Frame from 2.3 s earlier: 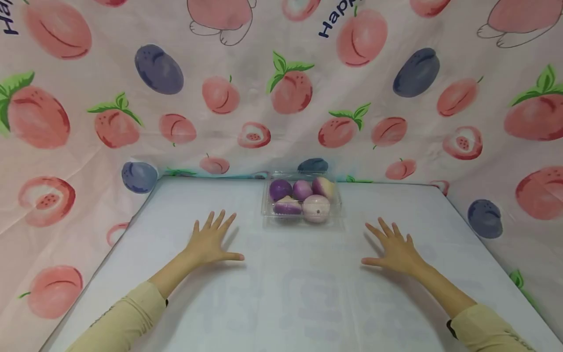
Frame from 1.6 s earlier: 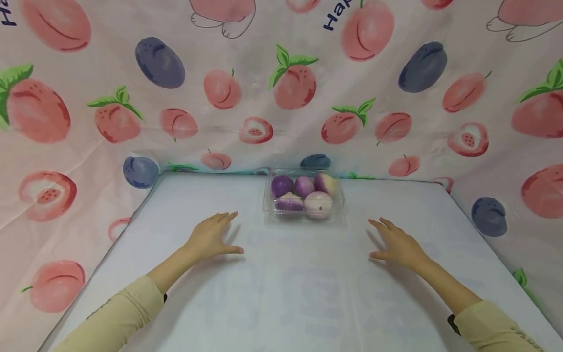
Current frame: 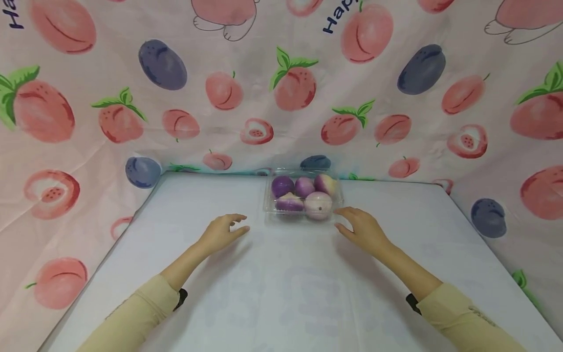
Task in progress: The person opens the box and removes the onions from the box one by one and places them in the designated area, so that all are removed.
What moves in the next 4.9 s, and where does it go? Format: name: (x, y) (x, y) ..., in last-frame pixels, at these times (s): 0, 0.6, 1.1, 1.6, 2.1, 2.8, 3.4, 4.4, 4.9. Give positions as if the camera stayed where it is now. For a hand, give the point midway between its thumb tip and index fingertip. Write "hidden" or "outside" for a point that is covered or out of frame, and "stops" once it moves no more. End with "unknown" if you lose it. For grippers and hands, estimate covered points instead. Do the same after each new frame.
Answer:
left hand: (250, 223) (256, 212) (260, 209) (267, 209) (266, 208) (268, 208) (270, 208) (266, 208) (275, 220)
right hand: (335, 218) (299, 208) (276, 204) (269, 204) (268, 205) (269, 211) (271, 205) (280, 205) (323, 204)

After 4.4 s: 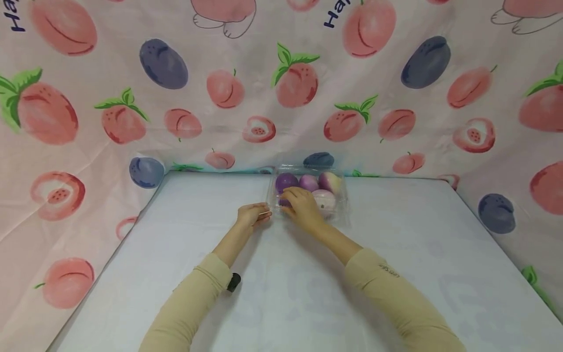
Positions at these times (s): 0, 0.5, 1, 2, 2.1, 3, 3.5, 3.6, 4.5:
left hand: (269, 206) (278, 219) (301, 219) (318, 212) (319, 212) (318, 216) (317, 217) (317, 217) (294, 203)
right hand: (282, 203) (326, 202) (347, 207) (346, 211) (346, 210) (345, 200) (347, 203) (348, 200) (350, 177)

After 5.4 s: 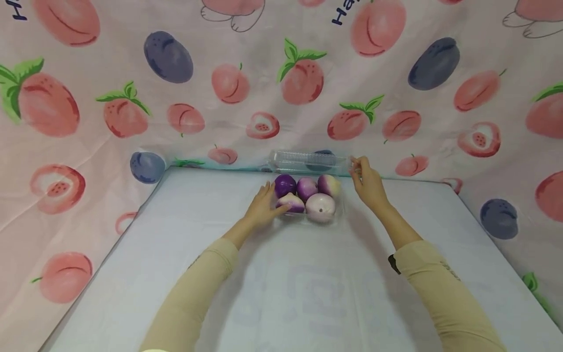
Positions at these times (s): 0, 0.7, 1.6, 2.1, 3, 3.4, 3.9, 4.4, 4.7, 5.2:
clear plastic clamshell box: (308, 195) (309, 194) (310, 208) (312, 217) (312, 222) stops
cream-topped purple onion: (329, 186) (330, 184) (332, 200) (336, 209) stops
large pale pink onion: (320, 207) (322, 207) (326, 224) (330, 234) (330, 239) stops
left hand: (283, 193) (283, 195) (283, 213) (284, 224) (286, 230) unknown
right hand: (353, 169) (355, 160) (357, 156) (353, 159) (350, 175) (346, 183) (342, 185) (343, 183) (339, 191) (334, 208)

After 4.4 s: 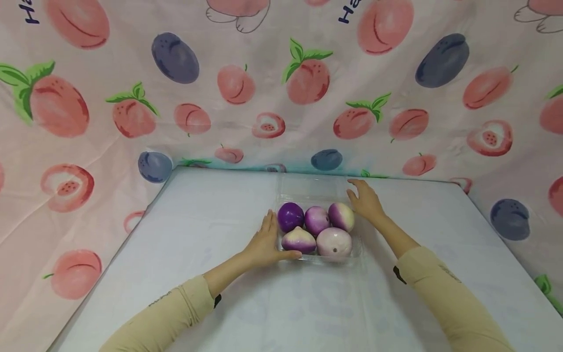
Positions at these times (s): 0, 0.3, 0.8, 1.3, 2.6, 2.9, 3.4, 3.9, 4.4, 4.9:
cream-topped purple onion: (340, 216) (340, 216) (342, 215) (342, 215) (345, 212) (348, 209) (352, 211) (359, 211) (370, 210) (375, 208)
right hand: (350, 185) (345, 194) (340, 211) (342, 214) (343, 208) (346, 206) (347, 211) (356, 209) (367, 207) (374, 206)

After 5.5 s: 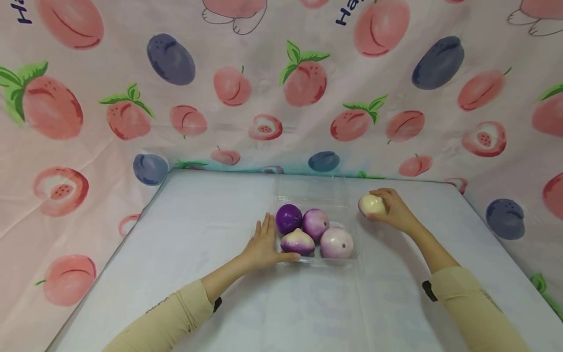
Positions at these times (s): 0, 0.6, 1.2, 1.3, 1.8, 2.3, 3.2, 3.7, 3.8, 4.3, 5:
right hand: (371, 205) (367, 205) (366, 207) (366, 206) (367, 203) (367, 203) (344, 217) (335, 233) (335, 234) (329, 237) (328, 241)

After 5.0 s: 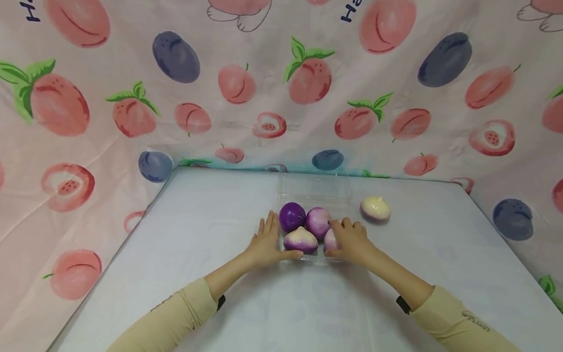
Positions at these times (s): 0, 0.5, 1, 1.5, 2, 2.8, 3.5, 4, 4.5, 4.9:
large pale pink onion: (338, 242) (340, 242) (344, 239) (344, 237) (349, 223) (364, 216) (392, 211) (404, 205) stops
right hand: (331, 239) (331, 237) (338, 234) (342, 232) (350, 221) (364, 215) (395, 211) (408, 205) (410, 200) (407, 200)

